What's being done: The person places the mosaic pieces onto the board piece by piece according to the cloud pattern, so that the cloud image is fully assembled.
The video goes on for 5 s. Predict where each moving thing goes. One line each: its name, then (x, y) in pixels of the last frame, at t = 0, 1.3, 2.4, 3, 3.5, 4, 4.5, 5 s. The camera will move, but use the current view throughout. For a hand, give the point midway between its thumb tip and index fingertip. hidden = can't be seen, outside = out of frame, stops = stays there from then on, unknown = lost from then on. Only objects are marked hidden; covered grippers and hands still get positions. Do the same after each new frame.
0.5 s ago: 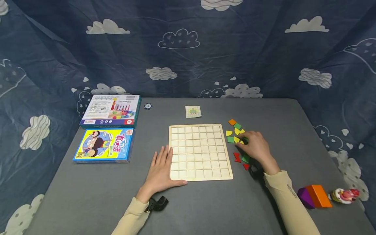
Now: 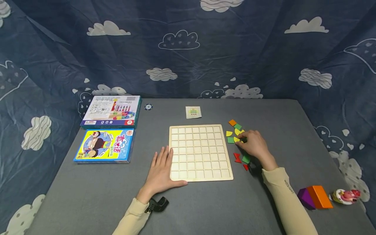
yellow quarter-circle tile: (237, 140) (225, 136) (192, 135) stops
right hand: (242, 140) (228, 136) (199, 134) (197, 134) (197, 135) (196, 135) (197, 135) (204, 133)

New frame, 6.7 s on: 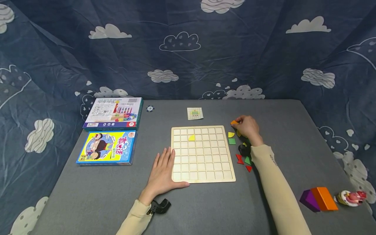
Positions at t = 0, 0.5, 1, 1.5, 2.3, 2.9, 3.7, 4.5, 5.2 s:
orange square tile: (234, 123) (233, 123) (229, 124) (215, 129) (200, 137) stops
right hand: (239, 123) (239, 123) (235, 123) (221, 128) (205, 135) (204, 135) (204, 135) (204, 135) (212, 135)

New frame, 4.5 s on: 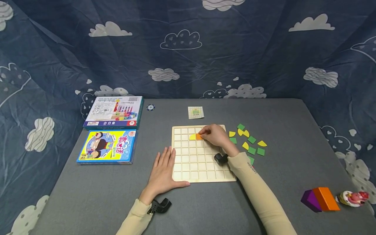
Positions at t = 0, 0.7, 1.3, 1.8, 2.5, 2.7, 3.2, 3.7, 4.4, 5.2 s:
yellow quarter-circle tile: (246, 133) (246, 133) (246, 133) (246, 133) (246, 132) (246, 133) (245, 132) (236, 130) (211, 135) (206, 136)
right hand: (205, 135) (213, 135) (239, 128) (250, 131) (250, 132) (250, 132) (250, 132) (241, 130) (216, 133) (211, 134)

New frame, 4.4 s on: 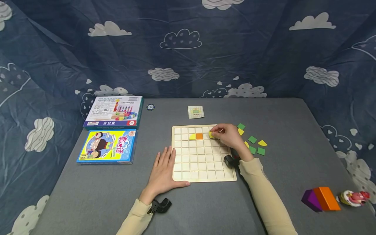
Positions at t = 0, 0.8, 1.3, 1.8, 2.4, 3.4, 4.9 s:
right hand: (216, 132) (211, 134) (212, 135) (214, 136) (219, 134) (247, 131) (246, 132)

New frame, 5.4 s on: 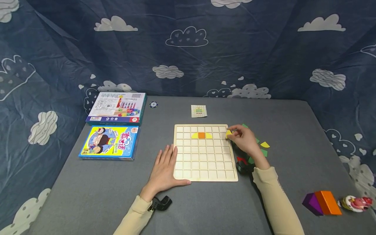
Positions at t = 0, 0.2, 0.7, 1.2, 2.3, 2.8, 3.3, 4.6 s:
yellow quarter-circle tile: (229, 133) (218, 135) (199, 138) (190, 141) stops
right hand: (232, 133) (223, 135) (204, 139) (197, 141) (194, 141) (194, 141) (194, 141) (235, 134)

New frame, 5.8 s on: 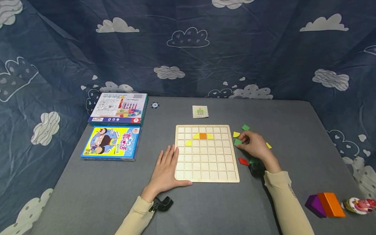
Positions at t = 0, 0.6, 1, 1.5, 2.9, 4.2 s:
green square tile: (238, 142) (231, 138) (215, 139) (199, 142) stops
right hand: (243, 143) (236, 139) (221, 140) (206, 140) (202, 140) (216, 135)

